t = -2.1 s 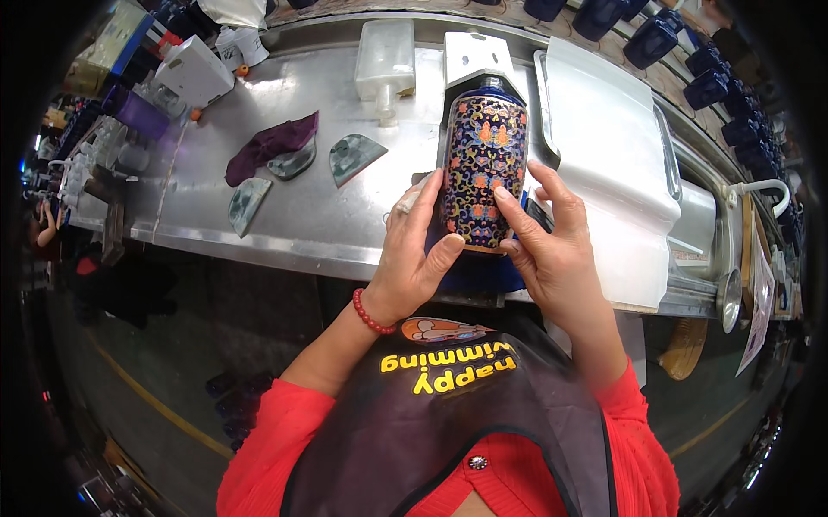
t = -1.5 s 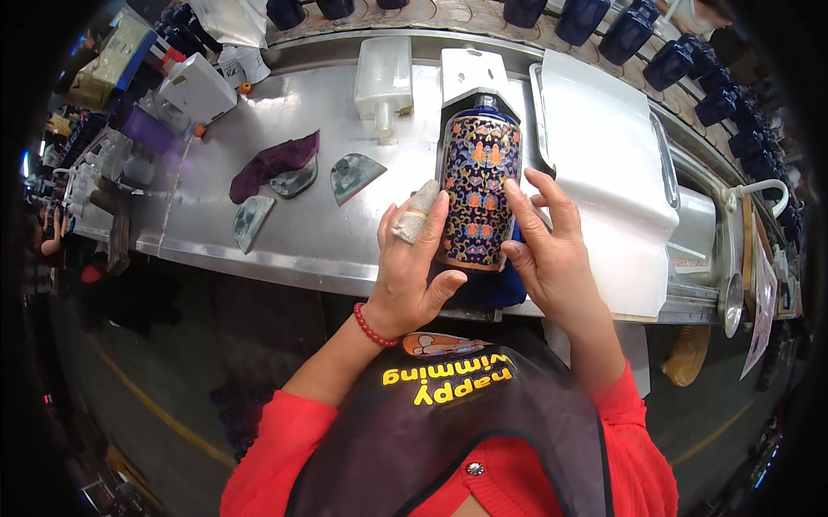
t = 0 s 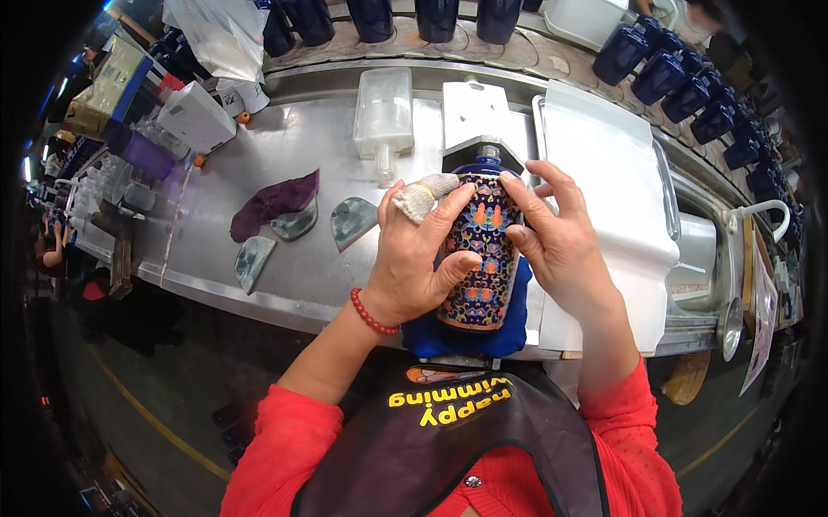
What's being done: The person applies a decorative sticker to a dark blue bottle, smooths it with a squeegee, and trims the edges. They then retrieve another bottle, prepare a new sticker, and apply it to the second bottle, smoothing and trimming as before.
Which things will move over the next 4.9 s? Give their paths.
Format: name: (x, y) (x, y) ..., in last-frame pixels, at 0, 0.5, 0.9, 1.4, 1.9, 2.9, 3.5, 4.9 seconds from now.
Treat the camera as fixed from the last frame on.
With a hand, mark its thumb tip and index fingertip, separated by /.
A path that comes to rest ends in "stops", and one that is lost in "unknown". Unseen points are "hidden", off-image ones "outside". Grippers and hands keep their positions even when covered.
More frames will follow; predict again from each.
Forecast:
left hand: (483, 268)/(466, 187) (490, 265)/(471, 180) (505, 260)/(495, 180) (496, 249)/(478, 171) (498, 255)/(481, 175) (467, 214)/(477, 177) (485, 210)/(487, 176) (449, 214)/(478, 181)
right hand: (505, 230)/(504, 181) (510, 241)/(517, 187) (513, 235)/(523, 179) (509, 242)/(513, 188) (503, 240)/(504, 187) (505, 235)/(504, 183) (505, 240)/(516, 182) (504, 245)/(508, 187)

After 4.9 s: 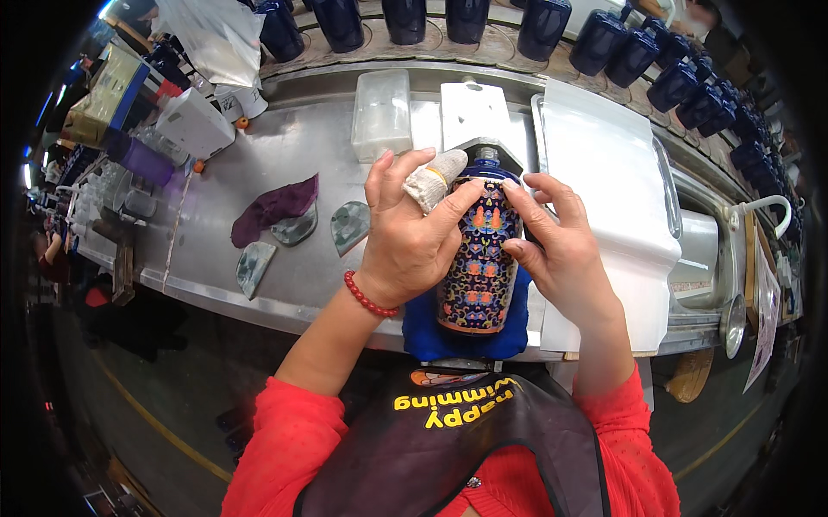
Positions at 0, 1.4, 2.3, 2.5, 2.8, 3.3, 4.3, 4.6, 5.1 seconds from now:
small black squeegee with pale edge: hidden (541, 236) (533, 268) (534, 273) (537, 271) (521, 298) (484, 353) (479, 372) (526, 310)
left hand: (448, 217)/(477, 184) (435, 245)/(475, 203) (438, 267)/(476, 220) (436, 278)/(472, 233) (436, 283)/(473, 238) (439, 281)/(475, 237) (461, 322)/(439, 259) (465, 318)/(444, 258) (453, 335)/(470, 315)
right hand: (504, 247)/(507, 189) (507, 271)/(501, 217) (503, 296)/(495, 248) (505, 299)/(496, 253) (502, 298)/(497, 249) (503, 292)/(496, 244) (494, 340)/(480, 337) (489, 351)/(478, 346) (517, 301)/(524, 291)

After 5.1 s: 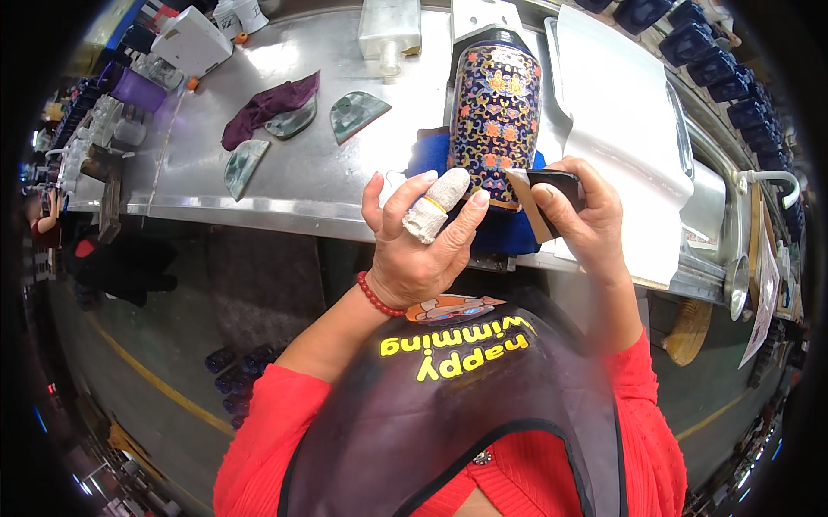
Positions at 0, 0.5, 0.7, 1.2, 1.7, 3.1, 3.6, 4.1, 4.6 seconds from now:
small black squeegee with pale edge: (543, 200) (545, 184) (545, 189) (545, 202) (544, 214) (547, 209) (564, 197) (559, 216) (533, 182)
left hand: (460, 228)/(482, 199) (460, 228)/(467, 180) (460, 229)/(466, 179) (462, 230)/(466, 179) (461, 233)/(477, 190) (473, 223)/(472, 153) (477, 220)/(475, 137) (477, 222)/(464, 140) (483, 214)/(468, 129)
right hand: (534, 188)/(541, 181) (542, 189)/(547, 166) (538, 216)/(507, 181) (536, 229)/(501, 198) (532, 233)/(499, 200) (545, 217)/(547, 172) (554, 197)/(575, 184) (571, 201)/(573, 190) (539, 192)/(543, 173)

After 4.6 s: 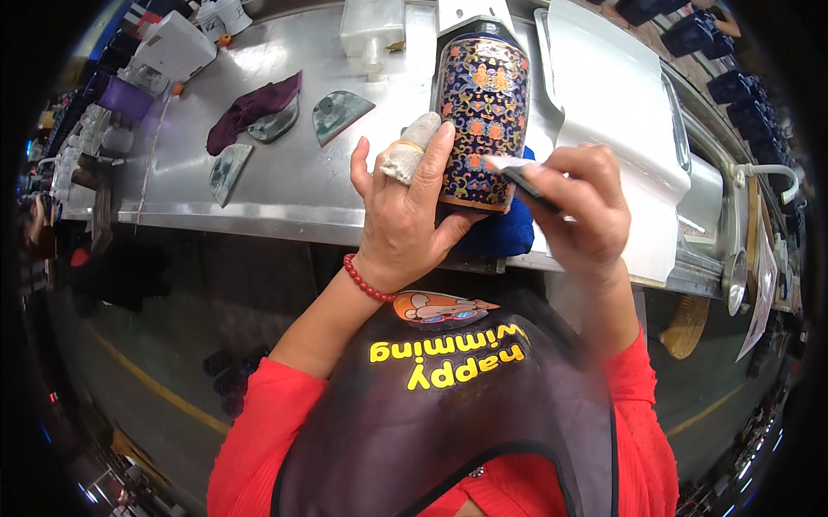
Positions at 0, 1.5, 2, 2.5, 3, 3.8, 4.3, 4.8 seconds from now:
small black squeegee with pale edge: (521, 181) (503, 215) (510, 224) (521, 109) (530, 60) (495, 180) (504, 79) (520, 93)
left hand: (471, 214)/(452, 127) (474, 211)/(446, 123) (470, 213)/(428, 124) (469, 214)/(415, 125) (467, 215)/(463, 189) (473, 205)/(464, 142) (465, 211)/(418, 133) (475, 219)/(425, 138)
right hand: (529, 192)/(532, 172) (520, 231)/(507, 211) (514, 236)/(518, 219) (519, 115)/(520, 106) (505, 114)/(514, 92) (500, 186)/(494, 162) (508, 101)/(502, 88) (508, 101)/(508, 84)

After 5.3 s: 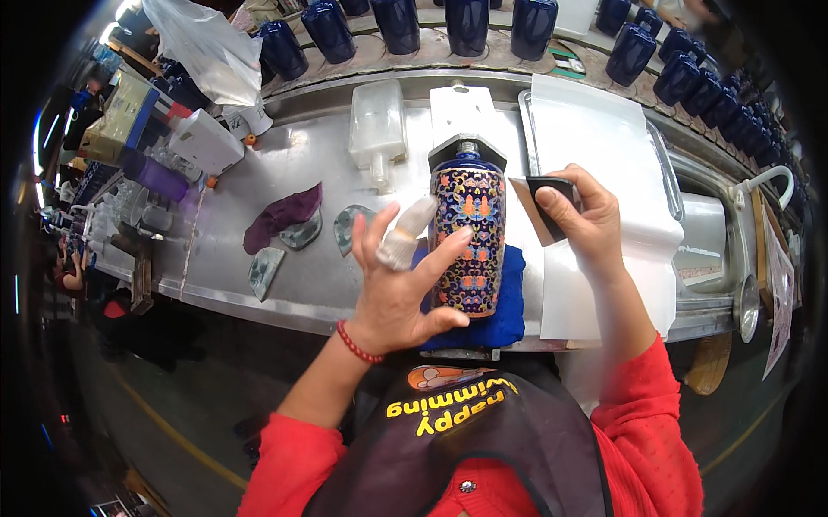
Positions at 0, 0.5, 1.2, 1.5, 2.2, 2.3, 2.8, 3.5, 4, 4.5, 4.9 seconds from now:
small black squeegee with pale edge: (543, 207) (523, 197) (533, 181) (525, 169) hidden hidden hidden hidden (525, 180) (468, 236) (473, 336)
left hand: (475, 324)/(463, 236) (487, 228)/(477, 165) (483, 249)/(467, 174) (481, 250)/(469, 181) (483, 252)/(465, 183) (481, 250)/(463, 181) (485, 247)/(465, 174) (487, 244)/(468, 173) (475, 282)/(436, 190) (466, 312)/(418, 242) (464, 303)/(419, 235)
right hand: (539, 195)/(539, 192) (520, 193)/(521, 187) (522, 161)/(521, 162) (529, 181)/(525, 162) (521, 207)/(487, 172) (523, 207)/(489, 171) (524, 210)/(486, 171) (522, 211)/(495, 173) (518, 187)/(521, 168) (478, 254)/(475, 237) (489, 326)/(479, 312)

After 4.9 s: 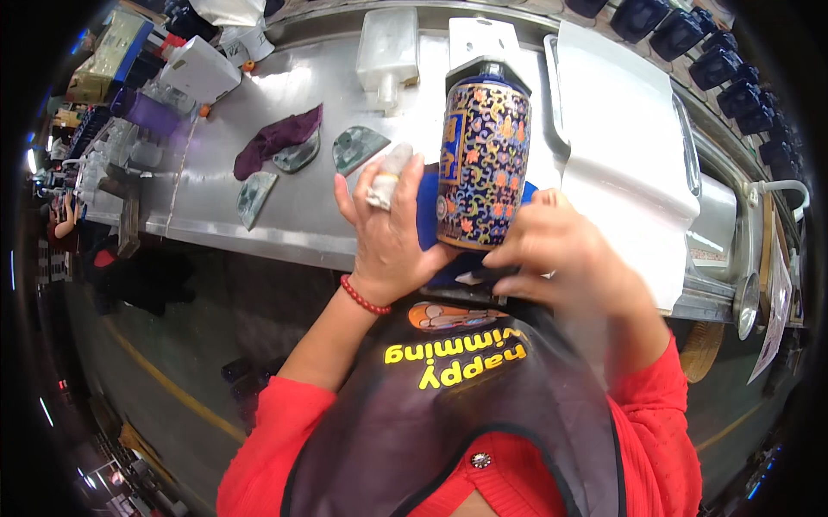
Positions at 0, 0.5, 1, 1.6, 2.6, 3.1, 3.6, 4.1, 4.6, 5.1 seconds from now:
small black squeegee with pale edge: (484, 274) (488, 217) (534, 108) (534, 117) (556, 102) (485, 240) (547, 104) (478, 261) (554, 177) (485, 248)
left hand: (472, 238)/(430, 156) (466, 235)/(431, 165) (466, 238)/(431, 167) (469, 241)/(449, 180) (461, 245)/(436, 181) (463, 248)/(426, 173) (468, 245)/(429, 163) (475, 243)/(424, 161) (475, 245)/(444, 166) (472, 236)/(428, 157)
right hand: (502, 264)/(493, 247) (512, 233)/(500, 228) (524, 132)/(528, 117) (524, 149)/(528, 127) (542, 121)/(545, 96) (502, 233)/(489, 211) (533, 127)/(534, 98) (516, 250)/(503, 239) (543, 215)/(545, 194) (506, 244)/(492, 227)

